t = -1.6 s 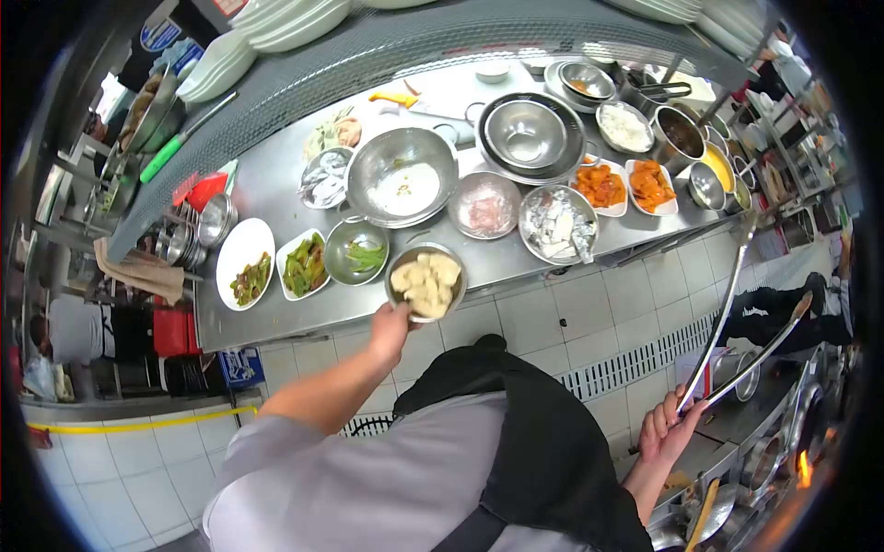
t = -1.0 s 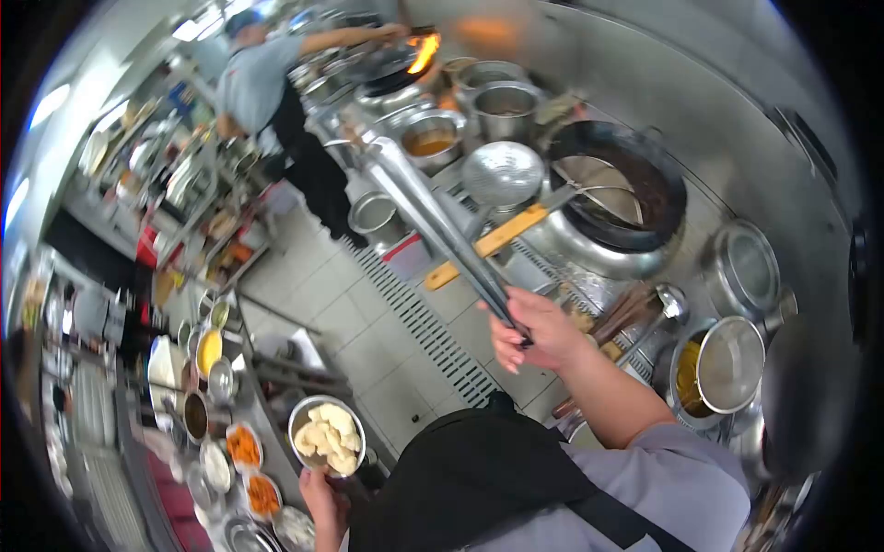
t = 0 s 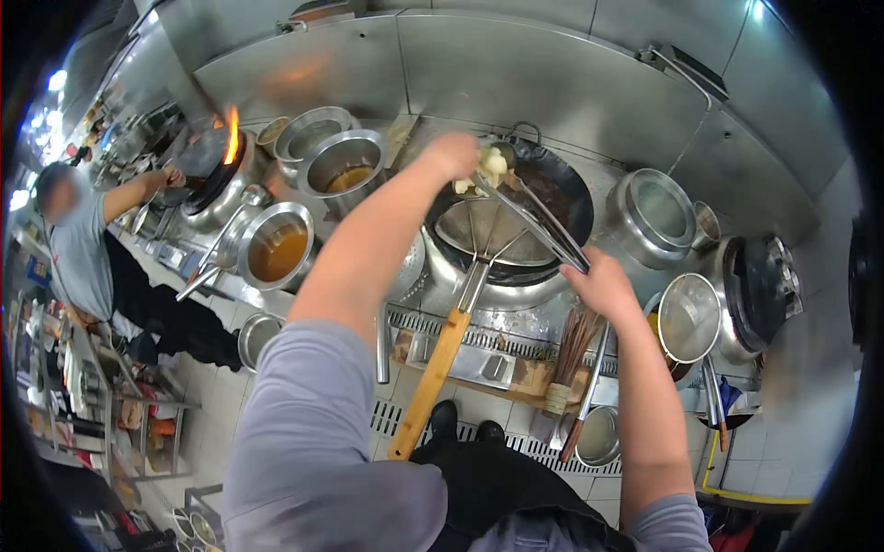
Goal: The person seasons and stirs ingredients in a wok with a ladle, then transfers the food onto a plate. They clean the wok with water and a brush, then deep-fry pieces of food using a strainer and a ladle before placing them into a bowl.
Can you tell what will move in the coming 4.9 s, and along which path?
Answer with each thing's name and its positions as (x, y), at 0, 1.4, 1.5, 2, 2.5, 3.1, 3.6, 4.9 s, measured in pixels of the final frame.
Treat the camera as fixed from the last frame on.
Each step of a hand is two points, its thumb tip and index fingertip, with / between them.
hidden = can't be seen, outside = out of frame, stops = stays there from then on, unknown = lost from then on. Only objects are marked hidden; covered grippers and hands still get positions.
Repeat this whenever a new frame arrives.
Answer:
small steel bowl: (482, 166) (352, 505) (359, 514) outside outside hidden hidden hidden
long metal tongs: (536, 221) (496, 337) hidden hidden hidden hidden hidden hidden
pale food chunks: (489, 167) (499, 186) stops
left hand: (473, 159)/(465, 156) (344, 529)/(346, 526) (353, 537)/(354, 535) outside outside unknown
right hand: (566, 268)/(583, 259) (514, 370)/(523, 372) (488, 362)/(499, 370) (440, 423)/(431, 414) (449, 458)/(445, 452) (494, 534)/(491, 528) outside outside

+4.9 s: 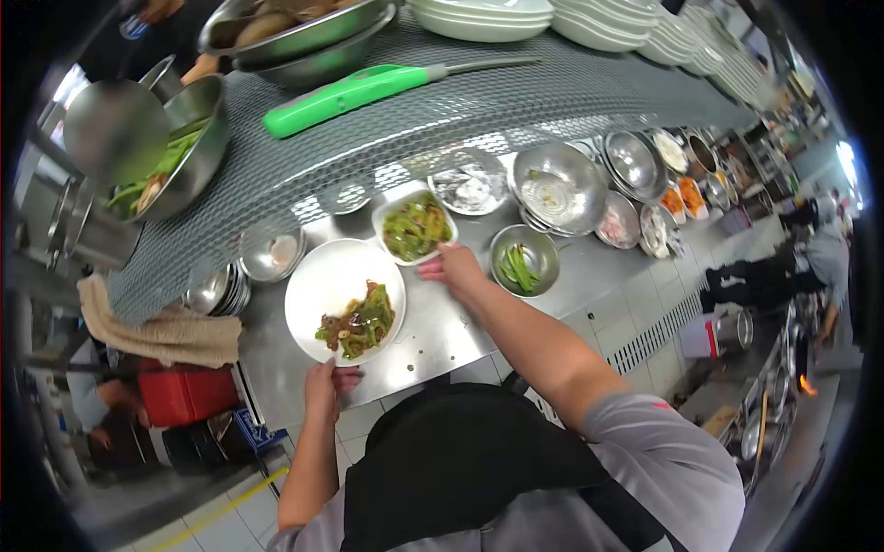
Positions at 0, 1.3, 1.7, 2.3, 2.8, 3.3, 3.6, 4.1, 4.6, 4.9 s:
square white dish of green peppers: (414, 226) (497, 216) hidden hidden hidden hidden hidden hidden hidden hidden
round white plate of stir-fry: (345, 301) (439, 309) hidden hidden hidden hidden hidden hidden hidden hidden
bunch of green vegetable stalks: (519, 268) (517, 261) (642, 323) (715, 327) (765, 355) (780, 505) (763, 525) (741, 519) stops
fine mesh strainer with metal handle: outside outside outside outside outside (736, 537) (745, 536) (724, 528) stops
left hand: (334, 360)/(346, 364) (525, 269)/(521, 260) (641, 328)/(640, 329) (715, 330)/(713, 330) (764, 357)/(762, 354) (777, 500)/(778, 503) (763, 525)/(773, 526) (777, 407)/(779, 406) (765, 369)/(764, 367) (757, 378)/(763, 369)
right hand: (440, 245)/(432, 250) (591, 335)/(583, 333) (676, 415)/(675, 414) (705, 489)/(702, 499) (656, 530)/(654, 525) (722, 517)/(721, 516) (732, 531)/(730, 532) (707, 536)/(705, 537) stops

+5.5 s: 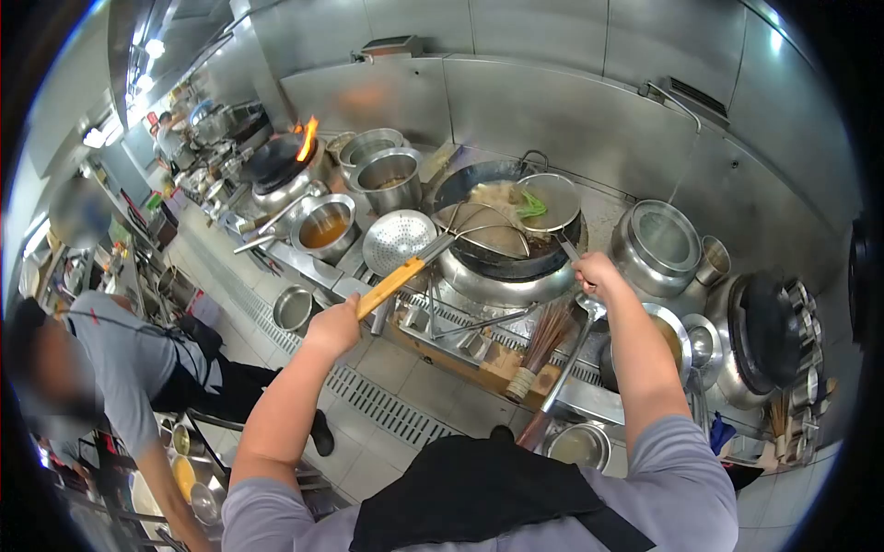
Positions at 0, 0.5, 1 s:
left hand: (348, 320)/(353, 299) (364, 337)/(361, 308) (375, 339)/(364, 309)

